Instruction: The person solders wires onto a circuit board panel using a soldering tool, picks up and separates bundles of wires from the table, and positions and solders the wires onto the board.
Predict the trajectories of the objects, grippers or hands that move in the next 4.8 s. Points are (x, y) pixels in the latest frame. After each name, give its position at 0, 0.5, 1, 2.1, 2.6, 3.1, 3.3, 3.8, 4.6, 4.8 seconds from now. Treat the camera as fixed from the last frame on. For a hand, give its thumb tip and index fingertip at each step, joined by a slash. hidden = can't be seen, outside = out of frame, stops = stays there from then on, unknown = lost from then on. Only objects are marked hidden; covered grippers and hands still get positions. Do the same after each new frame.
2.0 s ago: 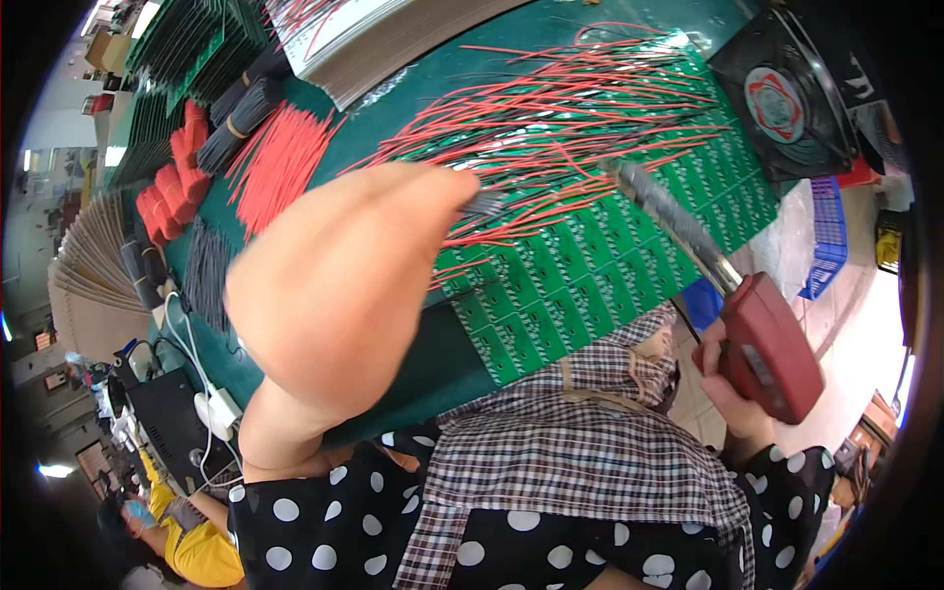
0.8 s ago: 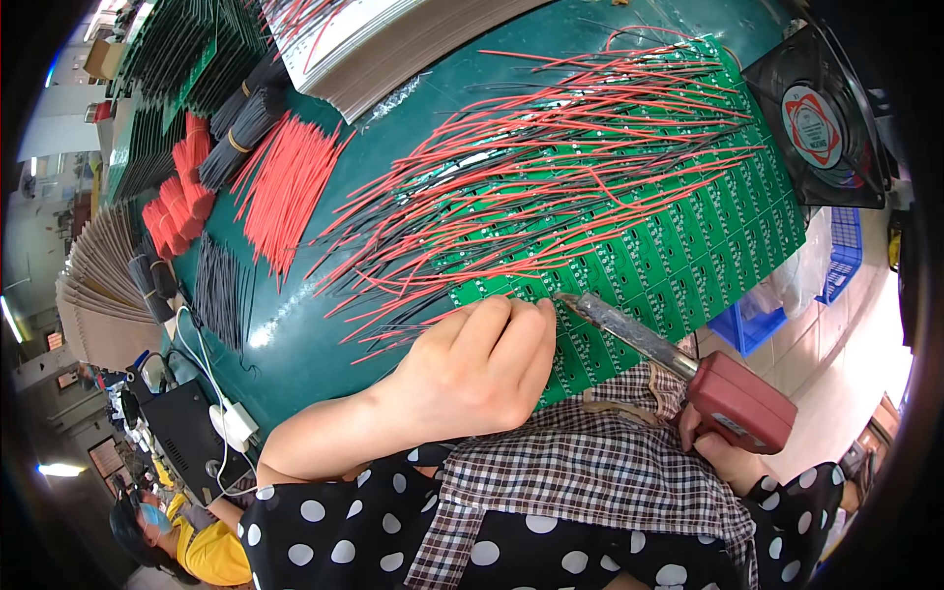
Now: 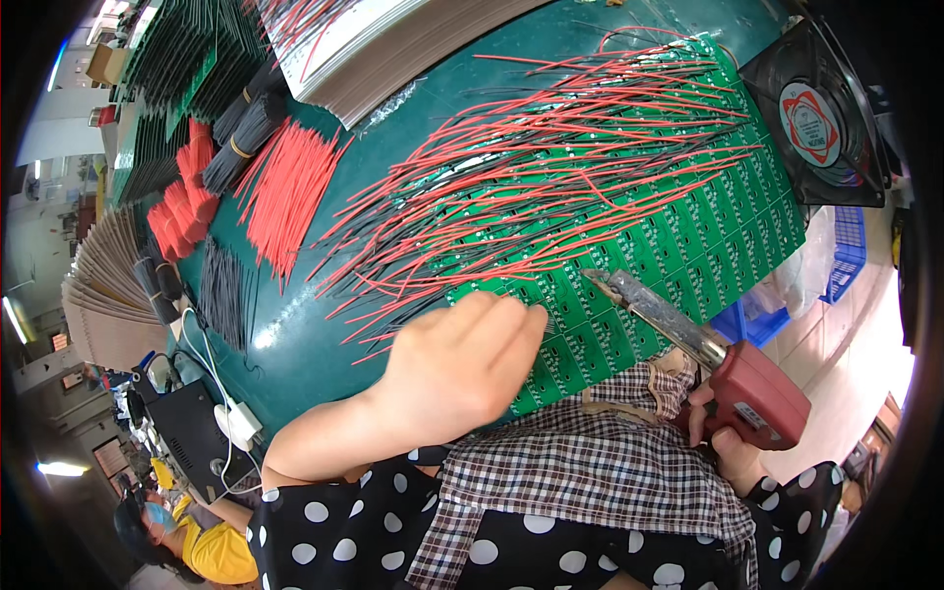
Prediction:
red soldering gun: (733, 372) (728, 374) (712, 386) (722, 393) (727, 392) (733, 384) (741, 379) (746, 378) (726, 389) (721, 392)
left hand: (501, 348)/(530, 307) (536, 329)/(551, 292) (535, 324)/(551, 290) (536, 337)/(566, 289) (544, 328)/(563, 290) (547, 321)/(566, 284) (550, 320)/(569, 282) (539, 332)/(560, 291) (550, 324)/(588, 282) (552, 319)/(590, 277)
right hand: (723, 442)/(700, 381) (702, 448)/(699, 373) (675, 450)/(703, 388) (690, 460)/(697, 397) (690, 452)/(695, 411) (704, 447)/(705, 387) (714, 444)/(718, 371) (734, 446)/(715, 378) (686, 445)/(693, 408) (692, 449)/(712, 395)

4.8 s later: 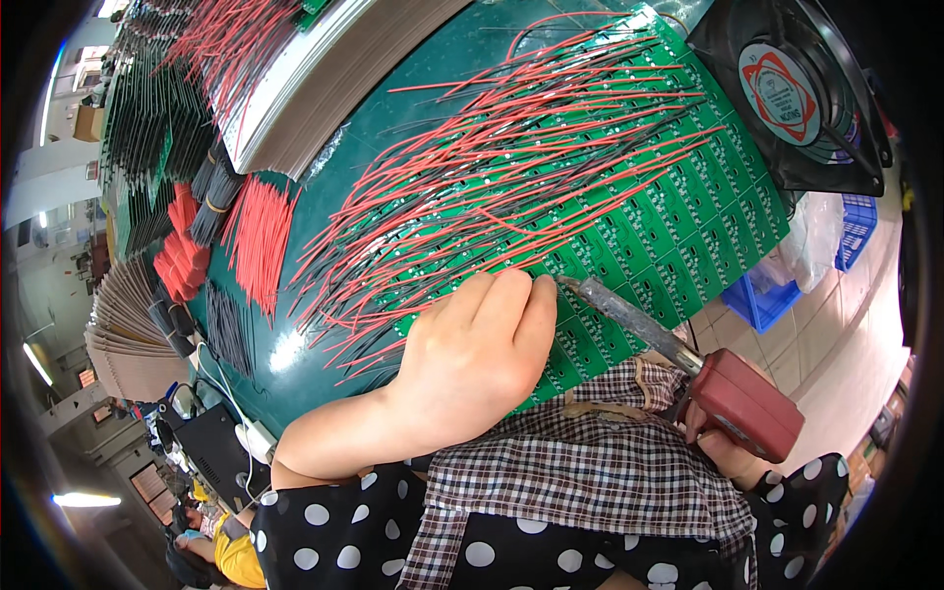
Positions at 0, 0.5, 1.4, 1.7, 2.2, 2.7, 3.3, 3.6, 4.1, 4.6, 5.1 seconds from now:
red soldering gun: (714, 379) (747, 360) (719, 377) (734, 369) (714, 375) (740, 364) (764, 359) (742, 368) (728, 373) (744, 366) (754, 359)
left hand: (512, 324)/(543, 280) (508, 320)/(536, 285) (522, 314)/(554, 277) (520, 313)/(552, 275) (515, 316)/(549, 279) (520, 314)/(552, 277) (559, 301)/(588, 255) (533, 305)/(561, 263) (538, 308)/(566, 266) (546, 304)/(570, 266) (552, 282)/(583, 251)
right hand: (685, 440)/(704, 384) (731, 434)/(722, 350) (677, 442)/(698, 403) (690, 432)/(702, 387) (683, 438)/(688, 400) (713, 435)/(721, 351) (748, 432)/(721, 366) (723, 442)/(730, 351) (690, 435)/(706, 379) (705, 445)/(723, 359) (729, 434)/(733, 348)

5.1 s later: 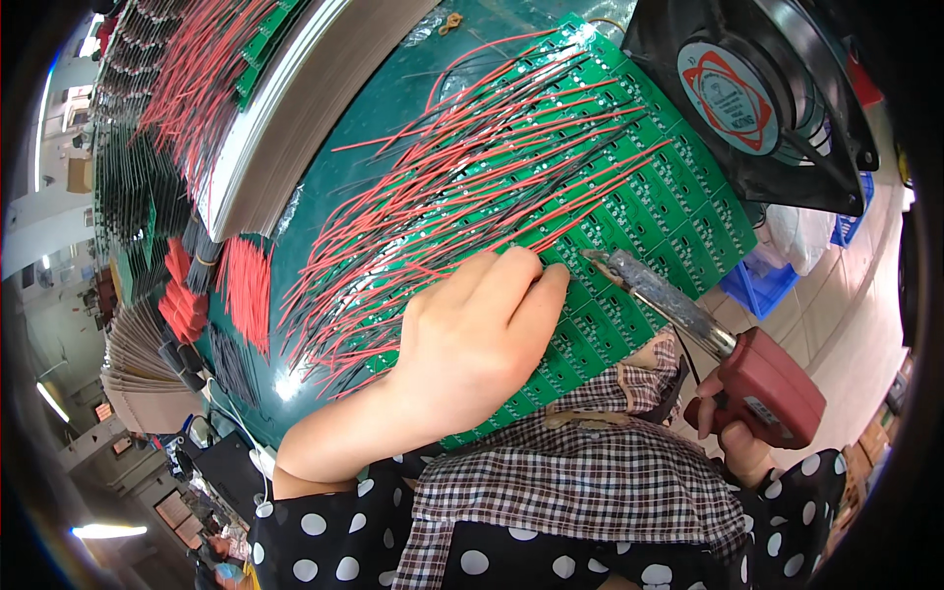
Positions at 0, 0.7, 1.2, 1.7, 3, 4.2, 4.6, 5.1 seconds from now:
red soldering gun: (746, 361) (734, 365) (742, 363) (758, 347) (746, 359) (736, 363) (773, 347) (771, 342)
left hand: (526, 305)/(552, 273) (537, 315)/(558, 270) (535, 313)/(556, 269) (537, 295)/(570, 252) (541, 290)/(574, 252) (554, 267)/(591, 240) (558, 265)/(591, 240) (575, 253)/(608, 224)
right hand: (721, 440)/(726, 349) (690, 428)/(694, 391) (703, 437)/(707, 373) (739, 425)/(732, 344) (700, 425)/(715, 368) (701, 419)/(717, 372) (753, 422)/(744, 347) (761, 415)/(745, 335)

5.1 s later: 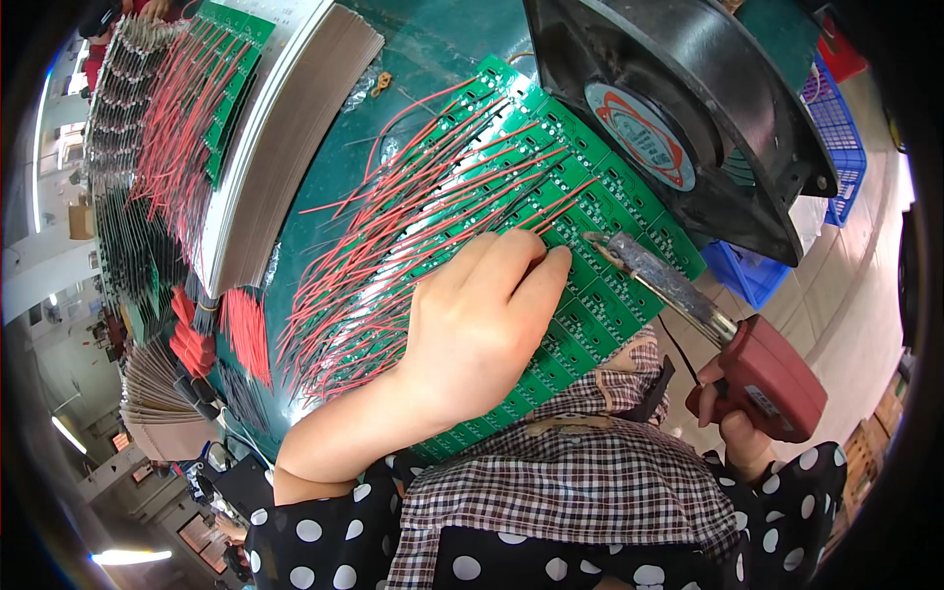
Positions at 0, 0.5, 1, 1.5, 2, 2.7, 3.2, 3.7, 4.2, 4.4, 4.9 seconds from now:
red soldering gun: (746, 350) (731, 358) (745, 351) (758, 340) (737, 352) (769, 328) (766, 310) (767, 327) (750, 369) (746, 380) (734, 360)
single black wire: hidden hidden hidden hidden hidden hidden hidden hidden (497, 265) (558, 227) (565, 226)
left hand: (529, 283)/(557, 255) (531, 286)/(558, 258) (530, 286)/(555, 260) (561, 253)/(578, 230) (558, 254)/(577, 230) (418, 312)/(411, 288) (260, 386)/(254, 383) (254, 382)/(251, 382) (443, 282)/(440, 268) (561, 235)/(562, 218) (569, 234)/(552, 228)
right hand: (733, 427)/(722, 341) (694, 411)/(702, 375) (694, 414)/(704, 369) (743, 415)/(726, 340) (697, 412)/(722, 350) (747, 391)/(748, 335) (740, 384)/(758, 319) (736, 396)/(745, 338) (709, 446)/(720, 363) (709, 449)/(721, 365) (686, 433)/(714, 342)

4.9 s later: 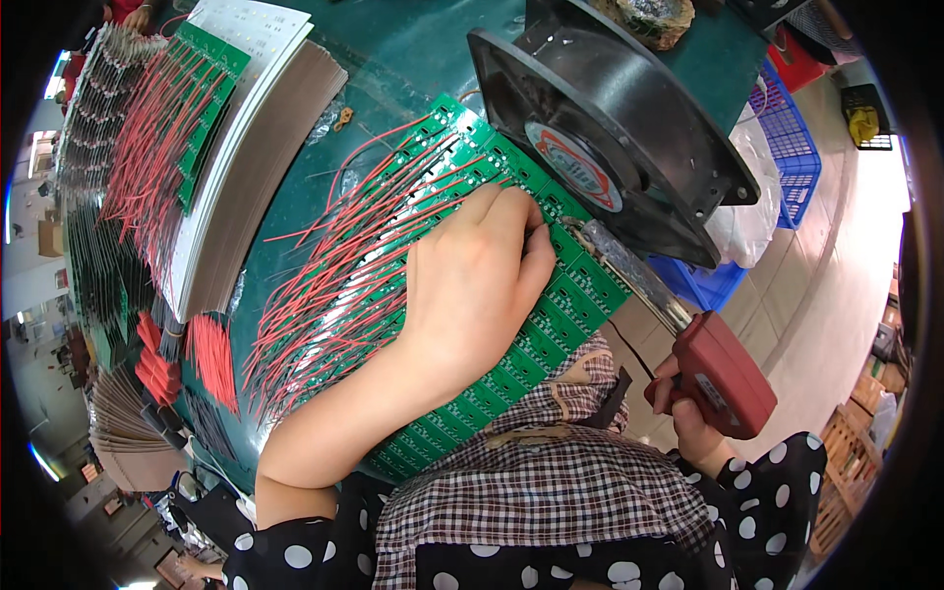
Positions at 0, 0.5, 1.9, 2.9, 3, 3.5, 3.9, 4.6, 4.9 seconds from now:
red soldering gun: (699, 344) (694, 343) (705, 359) (710, 346) (710, 344) (703, 329) (565, 366) (489, 443) (488, 435)
small bunch of red wires: hidden hidden (226, 340) (213, 426) (213, 425) (304, 437) (448, 464) (434, 497) (433, 493)
right hand: (662, 414)/(678, 331) (654, 413)/(671, 340) (672, 422)/(680, 362) (673, 419)/(681, 343) (674, 416)/(682, 340) (635, 393)/(653, 328) (568, 408)/(570, 347) (522, 465)/(498, 438) (515, 455)/(489, 438)

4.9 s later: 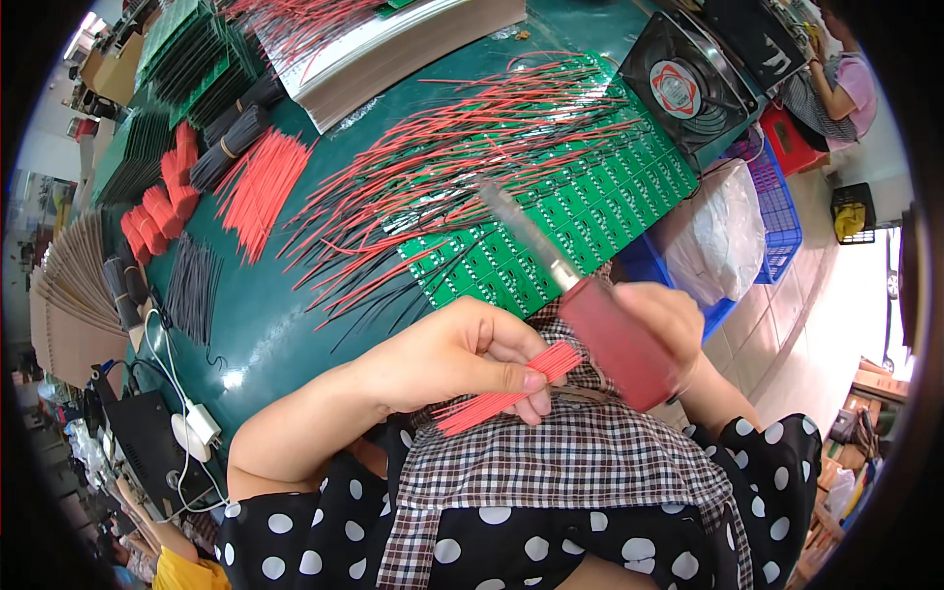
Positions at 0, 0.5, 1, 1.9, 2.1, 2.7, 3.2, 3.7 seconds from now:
red soldering gun: (592, 308) (669, 272) (512, 153) (652, 351) (636, 345) (625, 344) (634, 348) (621, 350)
small bunch of red wires: (509, 389) (423, 382) (380, 369) (332, 369) stops
left hand: (543, 382)/(558, 381) (454, 362)/(471, 351) (473, 376)/(484, 351) (420, 333)/(422, 309) stops
right hand: (599, 353)/(612, 288) (640, 348)/(638, 290) (570, 179)/(506, 183) (621, 409)/(621, 375) (615, 413)/(608, 375) (612, 409)/(602, 367) (615, 415)/(607, 370) (611, 412)/(606, 357)

